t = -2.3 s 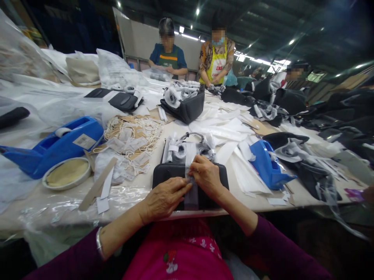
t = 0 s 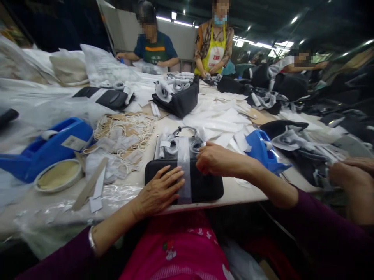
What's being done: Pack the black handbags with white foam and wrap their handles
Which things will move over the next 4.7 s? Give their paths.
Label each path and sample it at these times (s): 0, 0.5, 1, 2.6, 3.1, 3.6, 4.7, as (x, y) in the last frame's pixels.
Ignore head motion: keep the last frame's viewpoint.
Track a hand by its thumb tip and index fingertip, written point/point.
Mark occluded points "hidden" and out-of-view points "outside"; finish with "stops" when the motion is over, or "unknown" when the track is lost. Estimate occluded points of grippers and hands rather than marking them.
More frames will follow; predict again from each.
hang tag with string: hidden hidden hidden hidden hidden (131, 129) (171, 103)
piece of clear tape: (198, 158) (177, 161) hidden hidden hidden hidden hidden
left hand: (178, 193)/(187, 183) (177, 193)/(184, 182) (178, 193)/(186, 181) (158, 164)/(152, 148) (133, 134)/(138, 133) (137, 127)/(138, 126) (159, 64)/(172, 48)
right hand: (210, 168)/(209, 174) (181, 159)/(184, 161) (178, 159)/(182, 158) (209, 155)/(217, 148) unknown

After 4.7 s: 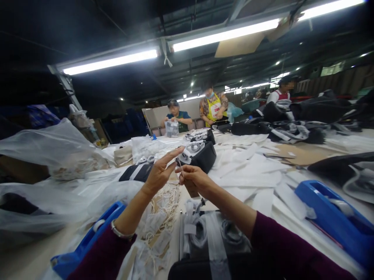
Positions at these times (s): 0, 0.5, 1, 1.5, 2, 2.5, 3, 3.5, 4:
hang tag with string: (191, 187) (236, 171) (224, 200) (231, 196) (227, 186) (215, 195) (209, 195) (218, 190) (219, 173)
left hand: (177, 162)/(184, 149) (200, 169)/(202, 158) unknown
right hand: (180, 174)/(178, 173) (222, 155)/(224, 155) (222, 197)/(221, 196) (222, 201)/(218, 202) (216, 183)/(217, 188) (219, 191)/(220, 190) (217, 200)/(215, 200) (220, 195)/(218, 199) (220, 177)/(216, 178)

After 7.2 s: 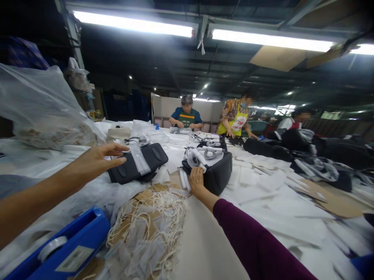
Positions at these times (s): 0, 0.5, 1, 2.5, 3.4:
black handbag with gold clasp: (209, 169) (209, 168) (210, 158) outside outside
right hand: (195, 175)/(194, 168) (196, 174)/(195, 168) (207, 155)/(204, 155) outside outside

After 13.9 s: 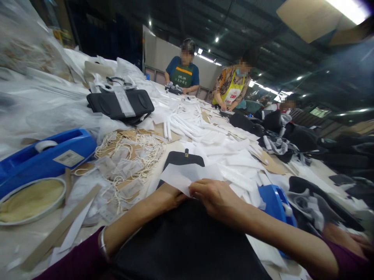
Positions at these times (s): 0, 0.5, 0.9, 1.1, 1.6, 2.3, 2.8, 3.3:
thin white foam sheet: (190, 177) (192, 193) (193, 194) (192, 195) (191, 202) (196, 206) stops
left hand: (192, 194)/(194, 194) (180, 170)/(171, 157) (170, 181)/(174, 165) (172, 181)/(176, 166) (177, 166)/(187, 162) (195, 192)/(187, 179) (195, 190)/(187, 178) (190, 179)/(181, 177)
right hand: (202, 195)/(197, 202) (203, 193)/(189, 194) (218, 187)/(218, 187) (193, 187)/(192, 179) (190, 194)/(188, 181) (199, 187)/(201, 183) (199, 187)/(202, 182) (200, 185)/(204, 182)

